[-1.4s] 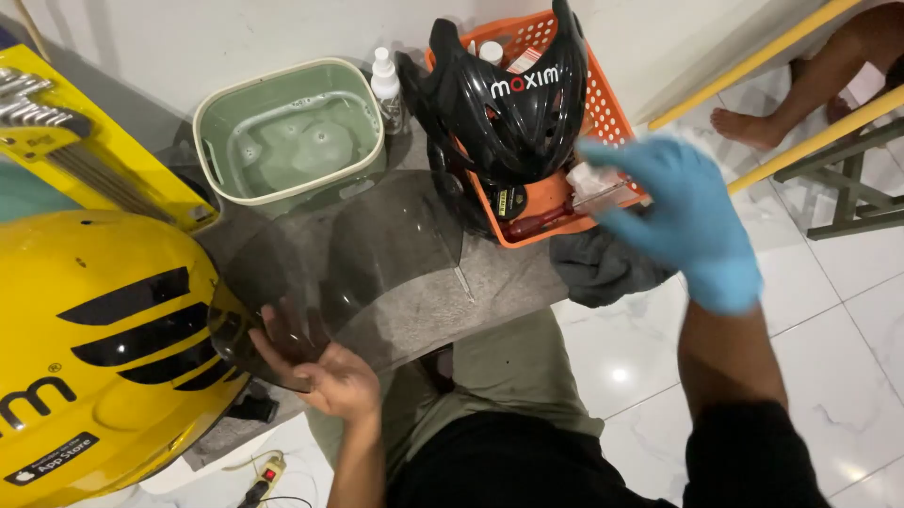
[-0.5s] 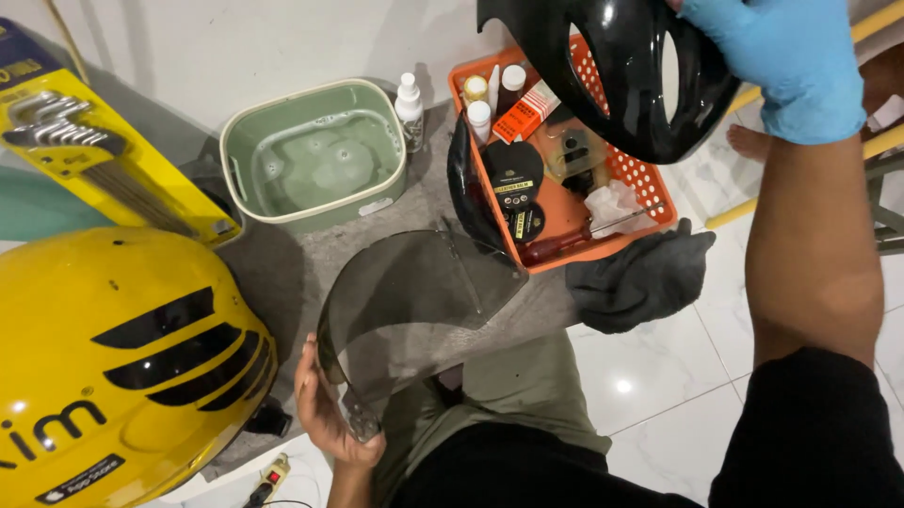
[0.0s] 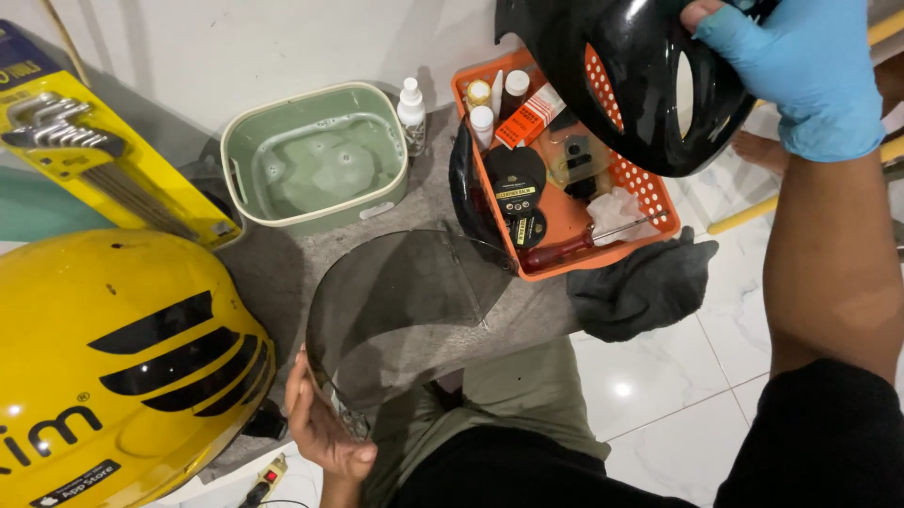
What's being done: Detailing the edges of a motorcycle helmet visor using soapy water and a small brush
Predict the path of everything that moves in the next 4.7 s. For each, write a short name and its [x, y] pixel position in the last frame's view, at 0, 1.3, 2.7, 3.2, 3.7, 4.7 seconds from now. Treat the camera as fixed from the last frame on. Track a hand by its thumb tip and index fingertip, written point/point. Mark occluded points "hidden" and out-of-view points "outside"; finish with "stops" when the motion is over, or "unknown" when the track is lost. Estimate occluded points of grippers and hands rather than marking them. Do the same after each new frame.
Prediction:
tinted helmet visor: [388, 299] [386, 313] [408, 442] [418, 376] [385, 315] [381, 299]
black Maxim helmet peak: [636, 78] [535, 134] [546, 133] stops
left hand: [368, 445]/[306, 383] [383, 468]/[314, 415] [349, 503]/[312, 362] [409, 426]/[267, 342] [351, 349]/[271, 315] [332, 336]/[296, 320]
right hand: [692, 2]/[726, 12] [533, 118]/[577, 114] [572, 420]/[541, 417] [511, 358]/[505, 252] [449, 317]/[465, 236] [449, 300]/[468, 240]

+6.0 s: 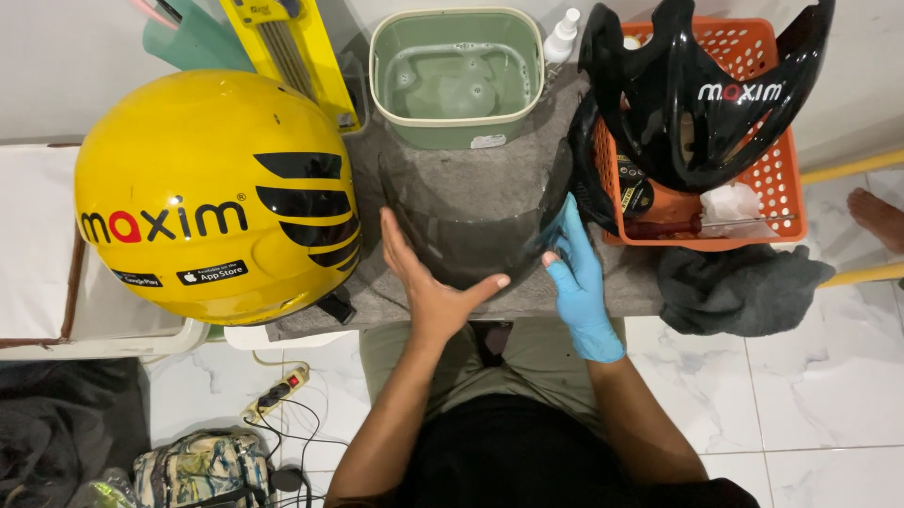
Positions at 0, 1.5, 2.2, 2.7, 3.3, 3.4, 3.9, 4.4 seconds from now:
clear toothbrush: [554, 226] [554, 226] [554, 226] [554, 226] [569, 238] [575, 242] [617, 268] [500, 55]
left hand: [505, 278]/[384, 209] [501, 217]/[436, 197] [509, 243]/[410, 181] [479, 276]/[400, 219] [479, 277]/[393, 216] [485, 283]/[394, 217] [494, 279]/[404, 211] [492, 275]/[396, 213]
right hand: [541, 247]/[570, 197] [542, 248]/[566, 199] [545, 252]/[567, 205] [563, 247]/[580, 208] [568, 261]/[574, 224] [572, 272]/[579, 235] [619, 290]/[607, 267] [510, 74]/[519, 75]

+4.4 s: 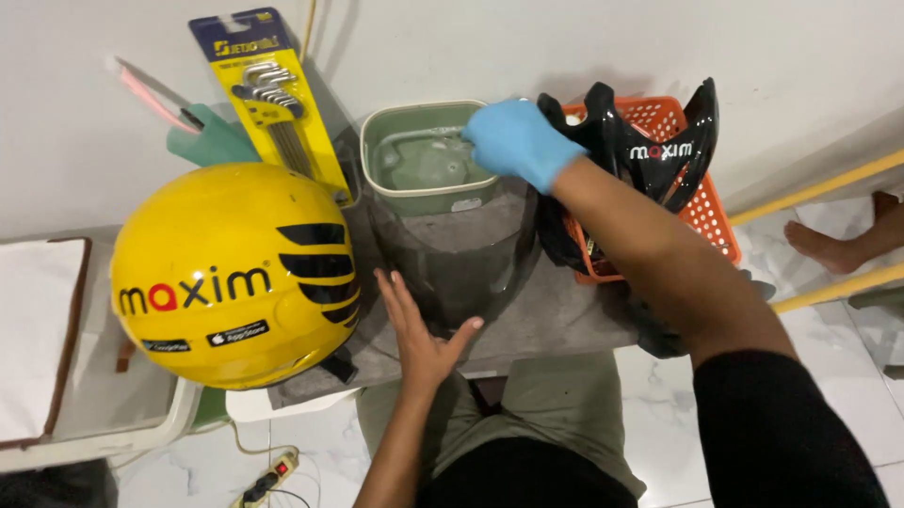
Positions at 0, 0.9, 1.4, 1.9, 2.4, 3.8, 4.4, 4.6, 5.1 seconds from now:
clear toothbrush: [466, 135] [505, 155] [515, 140] [543, 302] [519, 310] [506, 323] [497, 326] [521, 304] [499, 319]
left hand: [480, 320]/[388, 271] [467, 315]/[399, 275] [463, 315]/[397, 277] [442, 318]/[400, 284] [450, 304]/[384, 252] [430, 306]/[385, 250] stops
right hand: [476, 149]/[484, 150] [514, 156]/[503, 157] [533, 143]/[521, 137] [559, 315]/[545, 300] [533, 317]/[514, 306] [519, 324]/[515, 316] [512, 328]/[508, 322] [534, 309]/[530, 304] [511, 317]/[509, 314]

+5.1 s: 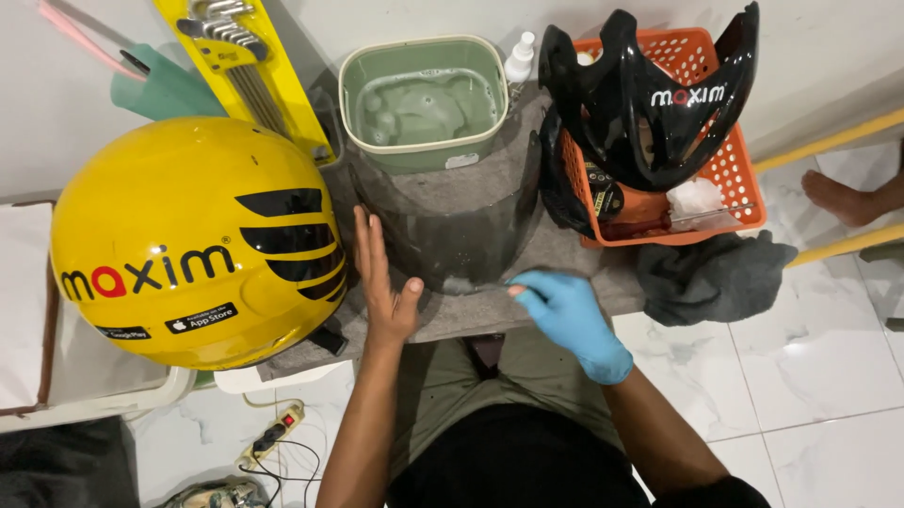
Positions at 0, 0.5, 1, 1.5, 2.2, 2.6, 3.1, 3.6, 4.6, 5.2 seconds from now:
tinted helmet visor: [449, 229] [450, 224] [448, 205] [453, 219] [455, 217] [455, 217] [455, 216] [456, 215] [454, 208] [454, 206]
clear toothbrush: [499, 286] [518, 286] [525, 262] [534, 274] [505, 320] [515, 303] [502, 313] [500, 316] [533, 277] [515, 288]
left hand: [420, 276]/[371, 217] [436, 254]/[370, 203] [428, 219]/[365, 173] [449, 287]/[380, 215] [462, 298]/[382, 221] [463, 295]/[383, 219] [465, 298]/[383, 222] [465, 294]/[383, 220] [463, 294]/[380, 217] [460, 290]/[377, 208]
right hand: [511, 285]/[509, 281] [530, 291]/[530, 289] [537, 261]/[524, 292] [550, 278]/[525, 297] [501, 340]/[486, 339] [519, 322]/[503, 321] [502, 337]/[487, 344] [504, 335]/[488, 345] [542, 297]/[521, 305] [525, 296]/[511, 305]

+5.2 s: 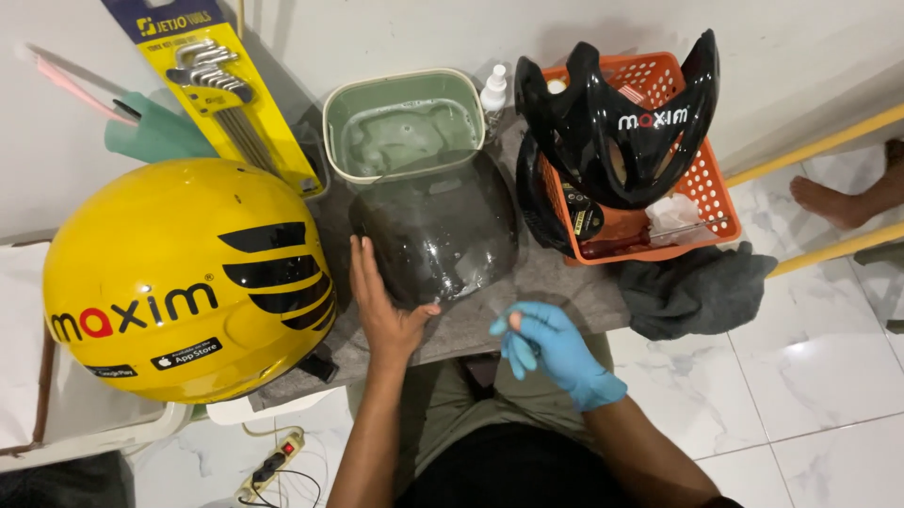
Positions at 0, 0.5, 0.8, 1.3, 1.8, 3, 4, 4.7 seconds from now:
clear toothbrush: [501, 308] [479, 323] [497, 287] [482, 261] [497, 264] [541, 283] [528, 295] [513, 303]
right hand: [511, 316]/[498, 325] [489, 332]/[477, 334] [519, 297]/[515, 294] [498, 262]/[504, 255] [518, 265]/[517, 250] [554, 289]/[553, 290] [538, 307]/[523, 328] [516, 315]/[502, 342]

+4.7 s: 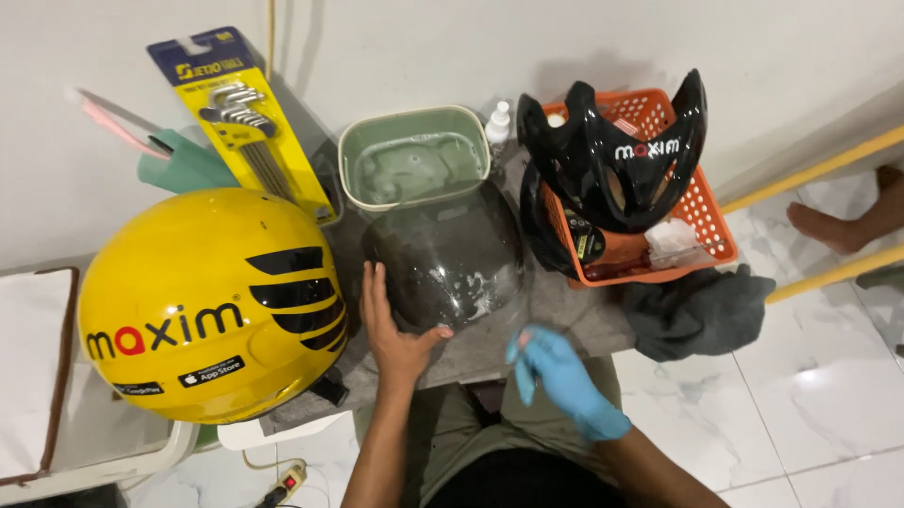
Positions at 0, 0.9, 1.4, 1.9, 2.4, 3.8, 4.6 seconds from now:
clear toothbrush: [520, 325] [507, 331] [464, 353] [517, 335] [470, 350] [521, 324] [499, 347]
right hand: [522, 336]/[509, 363] [513, 339]/[494, 358] [475, 366]/[462, 384] [523, 350]/[506, 360] [481, 362]/[470, 378] [525, 334]/[508, 357] [509, 359]/[496, 379]

